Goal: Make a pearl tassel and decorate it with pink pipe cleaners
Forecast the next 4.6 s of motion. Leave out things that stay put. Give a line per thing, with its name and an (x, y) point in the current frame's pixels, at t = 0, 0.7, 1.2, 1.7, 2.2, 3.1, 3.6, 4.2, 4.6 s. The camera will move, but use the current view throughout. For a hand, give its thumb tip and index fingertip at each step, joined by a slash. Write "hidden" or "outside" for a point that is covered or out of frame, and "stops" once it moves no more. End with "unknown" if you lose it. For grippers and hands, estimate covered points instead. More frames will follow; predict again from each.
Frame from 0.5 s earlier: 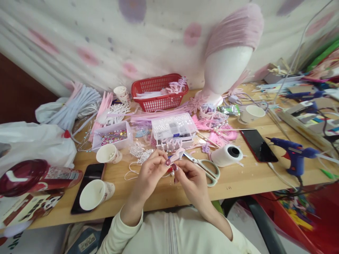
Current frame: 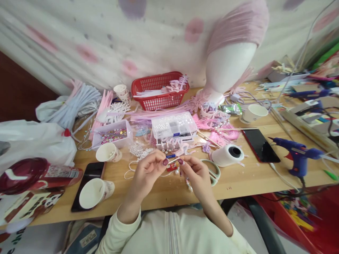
pink pipe-cleaner ornament with pearl tassel: (180, 154) (181, 152) (171, 159) (168, 166) (171, 157) (165, 158) (171, 157) (177, 158) (173, 157)
left hand: (167, 157)/(162, 168) (163, 159)/(159, 170) (152, 162)/(149, 176) (151, 156)/(142, 171) (162, 159)/(158, 152) (169, 157)/(171, 161) (164, 162)/(157, 178) (165, 161)/(160, 174) (165, 161)/(163, 177)
right hand: (178, 160)/(176, 161) (181, 163)/(179, 162) (179, 168)/(176, 169) (178, 170)/(174, 171) (176, 164)/(179, 168) (173, 165)/(172, 164) (171, 167)/(167, 167) (175, 167)/(172, 169) (177, 166)/(173, 168)

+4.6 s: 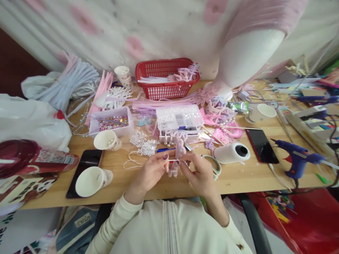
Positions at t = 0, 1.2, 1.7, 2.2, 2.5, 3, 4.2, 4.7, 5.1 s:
pink pipe-cleaner ornament with pearl tassel: (179, 151) (165, 160) (164, 159) (170, 154) (177, 158) (171, 154) (163, 170) (161, 173) (163, 173)
left hand: (171, 155)/(167, 170) (164, 150)/(161, 157) (158, 148)/(155, 159) (162, 154)/(163, 163) (174, 174)/(175, 182) (181, 177)/(184, 184) (168, 203)/(174, 163) (167, 172)/(169, 175) (165, 172)/(169, 172)
right hand: (181, 160)/(178, 163) (172, 163)/(167, 162) (175, 166)/(167, 165) (177, 161)/(173, 163) (181, 159)/(189, 169) (178, 161)/(187, 171) (176, 166)/(175, 174) (174, 172)/(174, 180) (175, 173)/(172, 177)

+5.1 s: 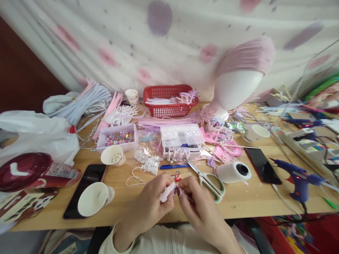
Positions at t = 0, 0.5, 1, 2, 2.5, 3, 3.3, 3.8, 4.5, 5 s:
pink pipe-cleaner ornament with pearl tassel: (168, 190) (167, 180) (180, 167) (178, 162) (177, 158) (182, 161) (182, 159) (187, 160) (196, 158) (187, 163)
left hand: (170, 190)/(174, 190) (173, 184)/(177, 188) (170, 176)/(169, 173) (175, 172)/(179, 171) (173, 165)/(177, 171) (177, 178)/(163, 188) (175, 173)/(170, 173) (176, 165)/(182, 171) (182, 174)/(185, 189) (168, 167)/(169, 182)
right hand: (180, 191)/(177, 196) (180, 183)/(178, 187) (186, 177)/(181, 185) (185, 170)/(177, 177) (183, 169)/(176, 175) (188, 168)/(182, 170) (191, 166)/(184, 169) (194, 167)/(186, 169) (194, 167)/(186, 168) (196, 168)/(187, 172)

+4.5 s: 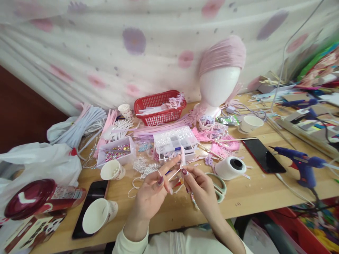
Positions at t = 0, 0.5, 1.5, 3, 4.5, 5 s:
pink pipe-cleaner ornament with pearl tassel: (182, 161) (173, 167) (168, 166) (168, 151) (186, 122) (187, 112)
white cord strung with pearls: (194, 202) (193, 202) (192, 193) stops
left hand: (165, 179)/(169, 193) (152, 175)/(155, 189) (143, 155)/(138, 161) (165, 167)/(168, 172) (174, 131)/(182, 139) (160, 104)/(169, 126)
right hand: (183, 170)/(178, 172) (184, 171)/(179, 176) (163, 180)/(160, 165) (165, 154)/(177, 162) (188, 122)/(188, 134) (170, 128)/(178, 124)

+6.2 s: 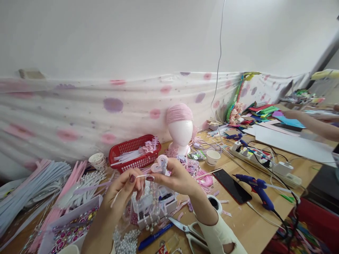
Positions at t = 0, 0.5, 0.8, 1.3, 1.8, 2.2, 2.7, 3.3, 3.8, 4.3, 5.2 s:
pink pipe-cleaner ornament with pearl tassel: (160, 168) (157, 170) (160, 169) (167, 154) (163, 159) (160, 165) (159, 164) (154, 167) (154, 166) (158, 163) (163, 163)
left hand: (135, 175)/(137, 191) (137, 171)/(133, 180) (136, 173)/(135, 185) (144, 170)/(142, 175) (153, 176)/(153, 188) (158, 181)/(162, 191) (158, 180)/(159, 193) (154, 184)/(149, 201) (159, 182)/(158, 201) (155, 180)/(159, 187) (156, 179)/(160, 185)
right hand: (145, 178)/(152, 177) (148, 180)/(153, 181) (150, 181)/(156, 182) (164, 157)/(162, 163) (159, 164)/(158, 168) (155, 172)/(158, 176) (153, 168)/(161, 175) (145, 173)/(160, 177) (151, 166)/(161, 175) (156, 159)/(164, 170) (159, 152)/(165, 167)

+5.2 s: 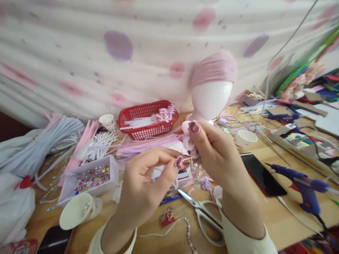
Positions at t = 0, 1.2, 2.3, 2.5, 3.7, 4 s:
pink pipe-cleaner ornament with pearl tassel: (190, 140) (150, 128) (150, 127) (144, 131) (134, 161) (137, 161)
left hand: (176, 160)/(181, 170) (154, 145)/(161, 150) (153, 156)/(162, 164) (146, 155)/(156, 165) (132, 160)/(104, 126) (143, 166)/(152, 165)
right hand: (186, 121)/(190, 146) (155, 135)/(164, 148) (150, 136)/(160, 150) (145, 142)/(149, 151) (154, 157)/(160, 169) (160, 159)/(162, 170)

